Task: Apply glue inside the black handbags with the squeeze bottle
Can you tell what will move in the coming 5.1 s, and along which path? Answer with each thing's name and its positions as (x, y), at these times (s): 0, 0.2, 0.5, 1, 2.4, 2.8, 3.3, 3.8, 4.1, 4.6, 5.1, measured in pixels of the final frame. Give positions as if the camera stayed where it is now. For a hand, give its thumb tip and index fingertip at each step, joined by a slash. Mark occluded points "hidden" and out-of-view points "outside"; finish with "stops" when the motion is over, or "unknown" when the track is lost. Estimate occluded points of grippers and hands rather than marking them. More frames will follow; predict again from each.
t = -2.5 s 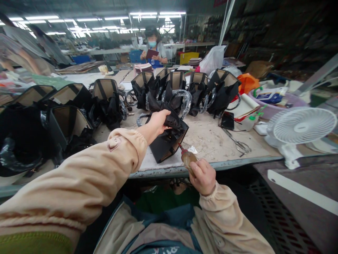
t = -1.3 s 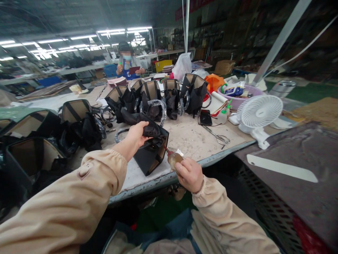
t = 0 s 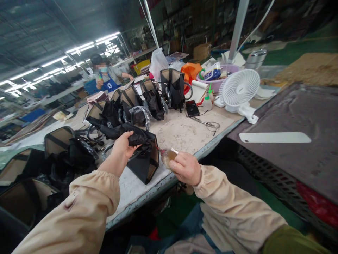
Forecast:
glue squeeze bottle with red nozzle: (168, 157) (168, 153) (169, 149) (170, 148) (168, 155) (168, 152) (169, 147) stops
right hand: (173, 164)/(171, 167) (173, 161)/(170, 162) (172, 156)/(170, 158) (174, 153)/(174, 152) (169, 161)/(169, 161) (170, 158)/(169, 157) (171, 152)/(171, 151) (176, 153)/(175, 150) stops

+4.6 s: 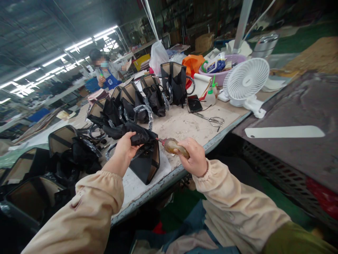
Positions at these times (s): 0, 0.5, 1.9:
black handbag with plastic-wrapped handles: (143, 155) (143, 156) (88, 185)
glue squeeze bottle with red nozzle: (171, 145) (171, 146) (194, 140)
left hand: (136, 134)/(135, 131) (136, 134)/(134, 132) (10, 221)/(8, 220)
right hand: (177, 151)/(176, 148) (177, 152)/(177, 150) (193, 135)/(189, 132)

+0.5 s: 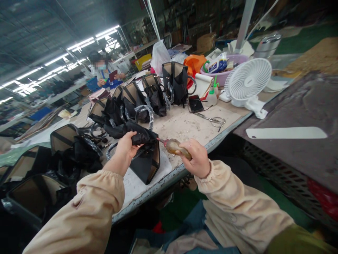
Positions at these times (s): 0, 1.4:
black handbag with plastic-wrapped handles: (144, 155) (89, 183)
glue squeeze bottle with red nozzle: (173, 146) (196, 139)
left hand: (137, 134)/(135, 131) (14, 216)/(12, 215)
right hand: (178, 152)/(178, 150) (194, 135)/(191, 132)

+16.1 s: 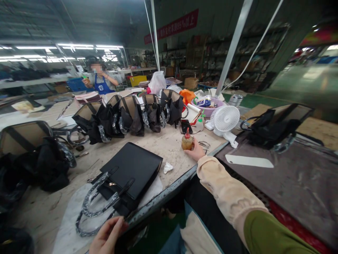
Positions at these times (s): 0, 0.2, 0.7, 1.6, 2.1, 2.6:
black handbag with plastic-wrapped handles: (128, 176) (128, 176) (130, 175) (136, 169) stops
left hand: (121, 220)/(119, 218) (110, 219)/(108, 216) (102, 220)/(95, 204) (116, 182)/(113, 178) (120, 182)/(117, 183) (113, 181)/(114, 180)
right hand: (184, 151)/(192, 137) (187, 151)/(197, 139) (123, 212)/(115, 194) (120, 181)/(119, 184) (124, 174)/(124, 179) (124, 174)/(125, 179)

